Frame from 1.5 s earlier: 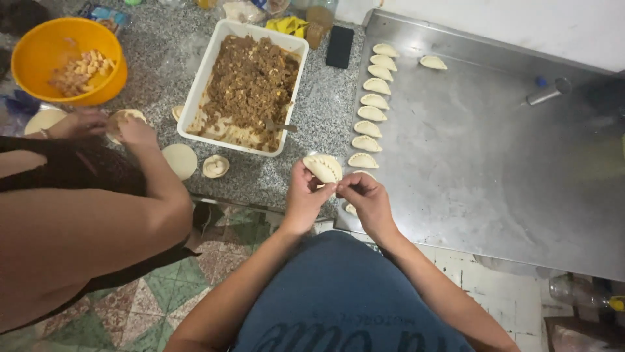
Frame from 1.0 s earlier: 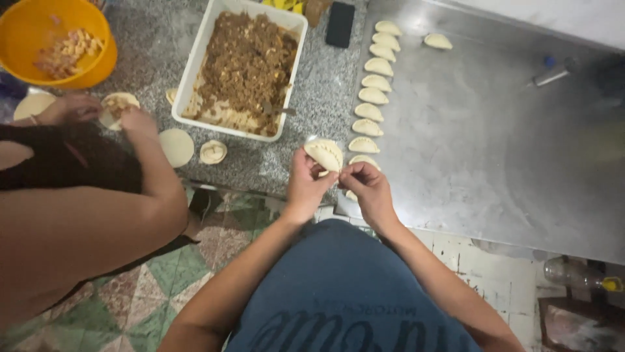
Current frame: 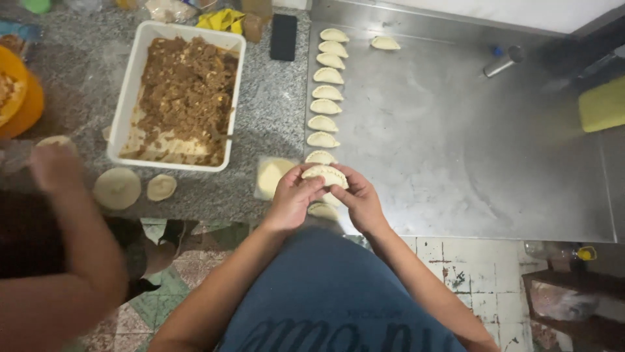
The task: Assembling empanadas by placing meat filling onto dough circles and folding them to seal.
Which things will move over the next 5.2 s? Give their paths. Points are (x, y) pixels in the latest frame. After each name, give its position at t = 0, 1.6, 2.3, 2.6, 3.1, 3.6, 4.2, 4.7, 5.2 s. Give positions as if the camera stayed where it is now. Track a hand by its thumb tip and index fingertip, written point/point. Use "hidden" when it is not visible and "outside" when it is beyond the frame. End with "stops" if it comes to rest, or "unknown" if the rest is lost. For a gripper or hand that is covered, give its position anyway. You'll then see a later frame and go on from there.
crimped half-moon empanada: (325, 176) (369, 67) (356, 61) (363, 56) stops
crimped half-moon empanada: (385, 43) (368, 37) stops
dough circle for a meat empanada: (275, 177) (275, 177) (275, 177) (275, 177) (275, 177) (275, 179) (310, 188) (311, 189) (360, 159)
clear plastic separator sheet: hidden hidden hidden hidden hidden hidden (309, 188) (308, 188) (331, 161)
right hand: (332, 186)/(336, 163) (370, 46)/(372, 34) (359, 66)/(359, 49) (376, 78)/(376, 66) (397, 231)/(393, 222) (388, 268)/(386, 253) (326, 188)/(323, 171) (335, 180)/(325, 182) (374, 152)/(373, 150)

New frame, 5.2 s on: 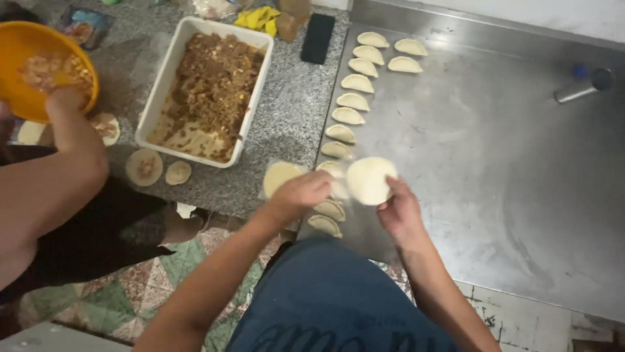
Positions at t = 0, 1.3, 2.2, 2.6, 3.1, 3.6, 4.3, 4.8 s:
dough circle for a meat empanada: (371, 181) (215, 190) (178, 177) (180, 176) (179, 162) (206, 117) (191, 120) (190, 121)
metal spoon: (233, 136) (229, 135) (227, 148) (226, 160) (231, 142) (211, 122) (200, 130) (190, 128)
left hand: (330, 187)/(332, 183) (195, 182)/(211, 173) (160, 164)/(180, 156) (163, 164)/(181, 156) (159, 152)/(178, 149) (179, 109)/(203, 103) (166, 112)/(192, 101) (164, 115)/(190, 105)
right hand: (386, 177)/(387, 174) (230, 142)/(239, 127) (242, 148)/(238, 148) (238, 165)/(234, 162) (247, 151)/(240, 143) (242, 148)/(223, 135) (228, 157)/(215, 141) (211, 145)/(200, 128)

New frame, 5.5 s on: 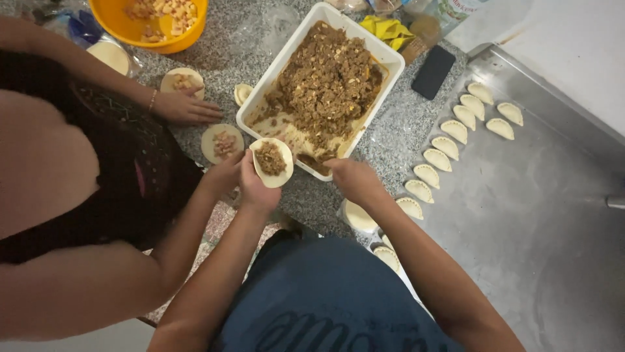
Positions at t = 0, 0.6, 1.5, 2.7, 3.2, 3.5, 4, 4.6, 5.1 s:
dough circle for a meat empanada: (271, 161) (284, 156) (287, 144) (414, 219) (495, 278) (508, 293) (498, 296) (497, 307) (478, 304)
metal spoon: (318, 162) (310, 156) (331, 151) hidden hidden hidden hidden hidden hidden
left hand: (249, 148)/(268, 139) (262, 142)/(282, 135) (260, 132)/(281, 119) (411, 209)/(405, 196) (496, 278)/(503, 267) (507, 293)/(521, 280) (510, 294)/(508, 291) (507, 299)/(509, 300) (487, 298)/(485, 290)
right hand: (334, 173)/(326, 171) (336, 180)/(319, 160) (354, 180)/(343, 170) (429, 227)/(427, 232) (491, 277)/(491, 272) (506, 289)/(501, 282) (503, 297)/(500, 288) (507, 305)/(502, 301) (495, 307)/(486, 297)

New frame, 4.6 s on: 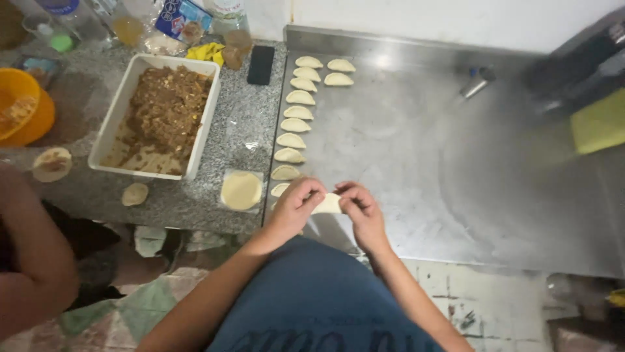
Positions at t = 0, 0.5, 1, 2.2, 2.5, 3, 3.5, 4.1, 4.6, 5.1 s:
dough circle for a meat empanada: (329, 203) (315, 209) (299, 201) (279, 199) (324, 211) (388, 233) (374, 223) (304, 204) (284, 206) (268, 197)
left hand: (325, 190)/(327, 190) (315, 199)/(314, 194) (295, 196)/(293, 192) (279, 184)/(279, 184) (319, 196)/(318, 189) (385, 213)/(379, 211) (371, 207)/(367, 204) (311, 197)/(308, 197) (286, 192)/(288, 194) (267, 176)/(271, 179)
right hand: (341, 199)/(340, 198) (326, 204)/(322, 201) (304, 197)/(303, 193) (277, 189)/(280, 188) (326, 200)/(326, 202) (393, 220)/(391, 219) (381, 208)/(381, 208) (308, 184)/(307, 176) (293, 192)/(297, 183) (278, 186)/(283, 178)

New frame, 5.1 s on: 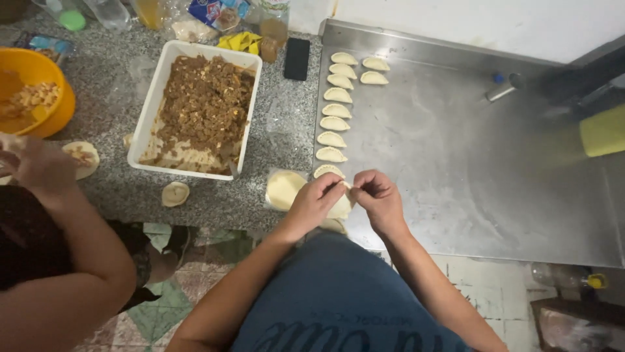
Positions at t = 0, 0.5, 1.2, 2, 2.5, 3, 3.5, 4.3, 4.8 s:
dough circle for a meat empanada: (341, 202) (340, 197) (336, 193) (337, 191) (335, 183) (332, 179) (325, 174) (321, 173) (331, 181)
left hand: (344, 182)/(343, 184) (337, 177)/(340, 177) (333, 176)/(335, 174) (343, 206)/(331, 174) (343, 201)/(328, 171) (339, 197)/(323, 167) (336, 192)/(315, 164) (334, 190)/(313, 164) (323, 178)/(322, 172)
right hand: (348, 190)/(354, 183) (344, 190)/(351, 180) (341, 192)/(348, 185) (343, 194)/(353, 187) (343, 196)/(353, 189) (341, 192)/(349, 187) (338, 192)/(345, 189) (333, 198)/(341, 194) (345, 192)/(356, 190)

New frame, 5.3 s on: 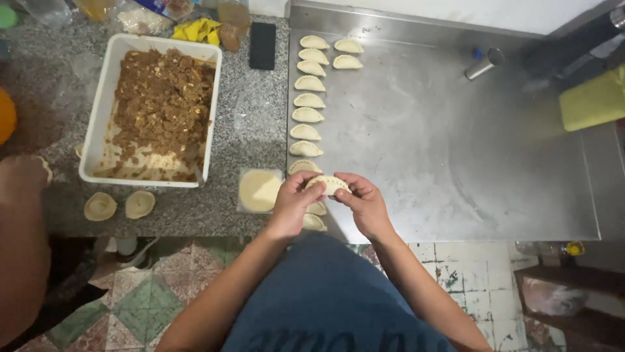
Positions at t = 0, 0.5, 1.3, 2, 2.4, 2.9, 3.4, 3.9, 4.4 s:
dough circle for a meat empanada: (328, 185) (366, 105) (347, 80) stops
left hand: (323, 184)/(318, 172) (276, 219)/(276, 215) (269, 222)/(261, 200) (269, 213)/(266, 209) (262, 211)/(264, 209) (268, 207)/(266, 210) (274, 206)/(272, 207) (267, 203)/(264, 202) (268, 206)/(265, 201)
right hand: (334, 191)/(335, 174) (373, 105)/(379, 103) (384, 122)/(384, 117) (362, 230)/(362, 227) (363, 248)/(361, 243) (367, 233)/(367, 228) (360, 222)/(358, 216) (301, 212)/(298, 204) (287, 217)/(286, 207)

